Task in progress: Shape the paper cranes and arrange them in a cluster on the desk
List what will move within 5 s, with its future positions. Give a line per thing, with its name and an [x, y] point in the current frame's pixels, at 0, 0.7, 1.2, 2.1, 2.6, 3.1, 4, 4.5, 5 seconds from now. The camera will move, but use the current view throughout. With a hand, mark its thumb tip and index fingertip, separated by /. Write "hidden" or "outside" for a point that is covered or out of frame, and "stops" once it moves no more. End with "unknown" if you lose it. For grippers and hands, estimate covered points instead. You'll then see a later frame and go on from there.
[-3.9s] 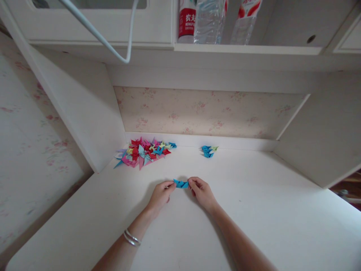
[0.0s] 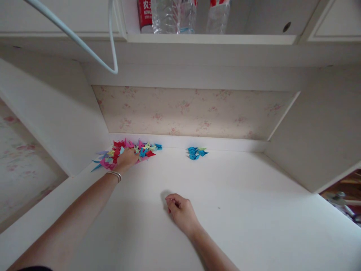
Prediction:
blue paper crane: [142, 153] [142, 153] [148, 162] [168, 190] [172, 191] [171, 192] [172, 193] [170, 186] [193, 168]
right hand: [169, 200]/[164, 203] [168, 200]/[164, 203] [169, 196]/[166, 198] [172, 193]/[168, 190] [174, 191]/[171, 190] [173, 192]/[170, 190] [173, 193]/[171, 188] [182, 189]/[180, 188] [168, 211]/[163, 216]

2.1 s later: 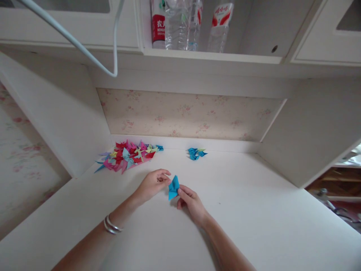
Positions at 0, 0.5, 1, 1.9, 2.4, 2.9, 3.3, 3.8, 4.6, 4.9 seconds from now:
blue paper crane: [174, 187] [177, 189] [176, 190] [177, 190] [174, 184] [194, 167] [196, 165] stops
left hand: [171, 180]/[171, 175] [174, 187]/[175, 188] [172, 186]/[175, 188] [174, 188]/[175, 189] [170, 184]/[172, 186] [191, 166]/[193, 167] [193, 165]/[195, 166] [193, 163]/[195, 164] [193, 165]/[194, 164] [184, 169]/[185, 167]
right hand: [179, 189]/[174, 187] [180, 188]/[176, 188] [179, 189]/[175, 187] [180, 189]/[177, 185] [187, 185]/[185, 185] [174, 207]/[170, 212] stops

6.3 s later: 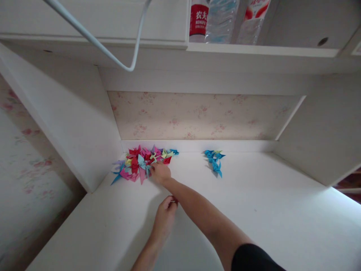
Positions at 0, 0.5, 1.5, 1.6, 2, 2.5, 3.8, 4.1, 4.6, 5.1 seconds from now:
pale blue paper crane: [148, 170] [147, 162] [174, 190] [175, 189] [179, 198] [181, 202] [226, 187] stops
right hand: [151, 168]/[151, 167] [154, 158]/[152, 158] [182, 191]/[179, 185] [185, 190]/[183, 184] [185, 201]/[180, 196] [184, 205]/[181, 197] [231, 186]/[228, 189] [230, 187]/[225, 185] stops

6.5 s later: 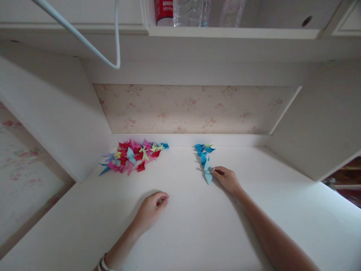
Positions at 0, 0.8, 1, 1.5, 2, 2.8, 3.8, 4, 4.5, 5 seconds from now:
red paper crane: [141, 166] [141, 166] [141, 166] [141, 166] [141, 166] [144, 167] [189, 189] stops
left hand: [167, 199]/[170, 199] [168, 199]/[169, 199] [167, 198]/[169, 198] [166, 201]/[169, 200] [151, 174]/[153, 174] [141, 168]/[145, 165] [184, 189]/[182, 184] [183, 189]/[184, 188] [185, 192]/[186, 191] [184, 191]/[186, 191]
right hand: [212, 171]/[212, 170] [212, 170]/[211, 168] [214, 170]/[214, 166] [212, 188]/[211, 190] [201, 204]/[200, 207] [203, 205]/[201, 208] [195, 189]/[191, 192] [197, 191]/[193, 194] stops

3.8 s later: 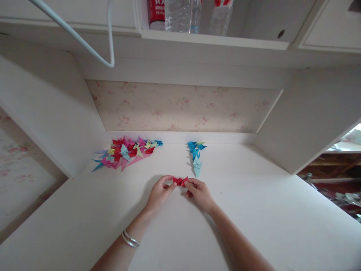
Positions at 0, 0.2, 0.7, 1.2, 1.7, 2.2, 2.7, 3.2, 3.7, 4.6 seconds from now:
red paper crane: [180, 181] [180, 182] [181, 184] [181, 182] [182, 182] [180, 186] [184, 176] [206, 146] [204, 150] [202, 151]
left hand: [176, 182]/[173, 177] [174, 181]/[175, 181] [176, 184]/[178, 184] [175, 184]/[177, 184] [175, 182]/[177, 184] [173, 183]/[173, 183] [177, 171]/[177, 174] [201, 146]/[201, 147] [204, 149]/[200, 146] [169, 172]/[167, 179]
right hand: [186, 182]/[182, 184] [186, 183]/[183, 186] [187, 184]/[184, 187] [188, 183]/[185, 186] [187, 183]/[185, 187] [186, 186]/[183, 189] [196, 177]/[190, 179] [190, 178]/[186, 187] [187, 179]/[184, 188] [185, 186]/[184, 196]

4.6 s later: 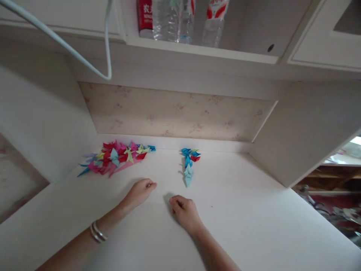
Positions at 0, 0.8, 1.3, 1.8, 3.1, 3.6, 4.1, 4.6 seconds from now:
red paper crane: [141, 157] [141, 157] [141, 157] [141, 158] [150, 196] [152, 189] [149, 192] [147, 190]
left hand: [156, 182]/[154, 189] [140, 192]/[130, 201] [142, 190]/[134, 201] [144, 191]/[137, 201] [143, 192]/[147, 191] [142, 198]/[147, 193] [144, 192]/[146, 189] [142, 191]/[143, 193]
right hand: [172, 199]/[170, 209] [142, 170]/[141, 166] [144, 157]/[142, 155] [144, 160]/[144, 157] [159, 192]/[152, 193] [161, 189]/[156, 188] [159, 191]/[154, 192] [159, 183]/[156, 186]

